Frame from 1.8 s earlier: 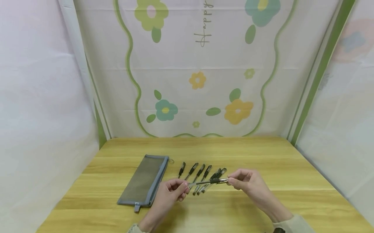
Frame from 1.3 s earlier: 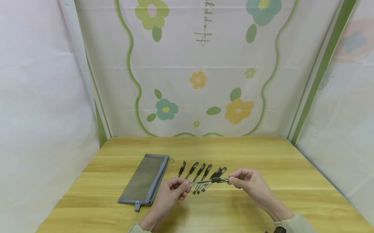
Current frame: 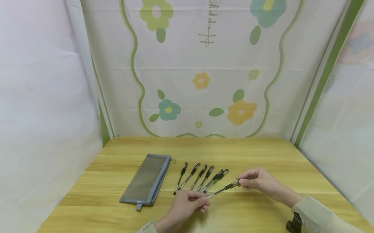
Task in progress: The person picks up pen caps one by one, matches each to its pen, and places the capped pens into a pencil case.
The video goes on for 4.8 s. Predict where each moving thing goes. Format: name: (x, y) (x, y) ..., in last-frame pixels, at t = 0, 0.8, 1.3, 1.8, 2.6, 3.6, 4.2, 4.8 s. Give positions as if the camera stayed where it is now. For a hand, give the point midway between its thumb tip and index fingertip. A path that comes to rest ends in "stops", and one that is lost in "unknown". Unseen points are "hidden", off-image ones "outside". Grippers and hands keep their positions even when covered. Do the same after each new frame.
black capped gel pen: (223, 190) (229, 186) (233, 180) (234, 178) (234, 179) (232, 178) stops
left hand: (208, 202) (216, 195) (223, 195) (225, 195) (227, 196) (221, 193) (197, 179) (159, 168)
right hand: (241, 183) (245, 180) (245, 174) (245, 171) (242, 171) (241, 168) (234, 166) (231, 171)

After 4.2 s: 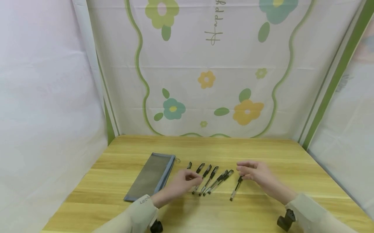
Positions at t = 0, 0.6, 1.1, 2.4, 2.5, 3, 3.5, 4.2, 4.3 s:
gray-blue mesh pencil case: (150, 177) (150, 177) (150, 177) (158, 174) (159, 173) (158, 173) (157, 172) (154, 170) (154, 171)
black capped gel pen: (188, 168) (188, 168) (188, 168) (188, 168) (188, 168) (188, 168) (177, 176) stops
left hand: (202, 181) (163, 168) (162, 174) (159, 173) (158, 173) (158, 171) (156, 170) (152, 168) (152, 168)
right hand: (239, 168) (236, 172) (232, 173) (202, 164) (201, 163) (192, 160) (184, 163) (179, 170) (179, 170)

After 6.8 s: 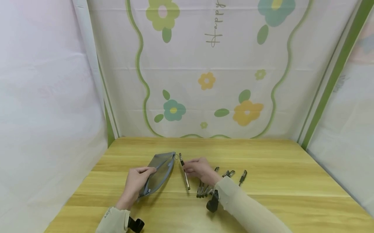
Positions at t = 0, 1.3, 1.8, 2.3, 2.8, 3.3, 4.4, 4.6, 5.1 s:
black capped gel pen: (185, 172) (172, 174) hidden hidden hidden hidden hidden hidden hidden
black capped gel pen: (196, 177) (196, 177) (196, 177) (196, 177) (196, 177) (193, 178) (187, 180) stops
right hand: (183, 167) (172, 170) (173, 170) (196, 163) (205, 161) (196, 163) (187, 174) stops

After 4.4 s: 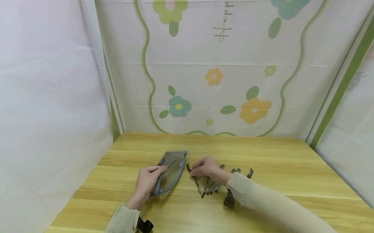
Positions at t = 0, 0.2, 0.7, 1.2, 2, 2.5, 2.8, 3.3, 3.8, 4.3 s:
black capped gel pen: (195, 181) (195, 180) (195, 180) (196, 179) (197, 178) (196, 177) (198, 173) (191, 169) (185, 171) (182, 173)
right hand: (192, 172) (191, 173) (190, 174) (190, 173) (191, 171) (192, 170) (194, 166) (189, 161) (186, 164) (183, 166)

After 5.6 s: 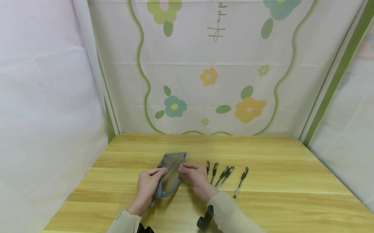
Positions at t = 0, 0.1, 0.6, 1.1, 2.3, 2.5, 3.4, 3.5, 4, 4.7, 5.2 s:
black capped gel pen: (207, 172) (207, 172) (207, 172) (207, 172) (205, 176) (206, 176) (205, 177) stops
right hand: (180, 169) (181, 168) (193, 166) (213, 163) (208, 162) (205, 162) (203, 171) (202, 171) (199, 173) stops

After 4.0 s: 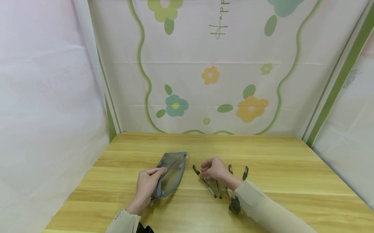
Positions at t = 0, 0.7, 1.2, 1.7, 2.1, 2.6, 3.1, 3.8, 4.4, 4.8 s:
black capped gel pen: (205, 181) (205, 181) (206, 181) (203, 176) (203, 175) (199, 175) (190, 174) (181, 175) (180, 175) (180, 180)
right hand: (201, 173) (201, 176) (201, 176) (201, 170) (201, 168) (200, 167) (192, 168) (183, 169) stops

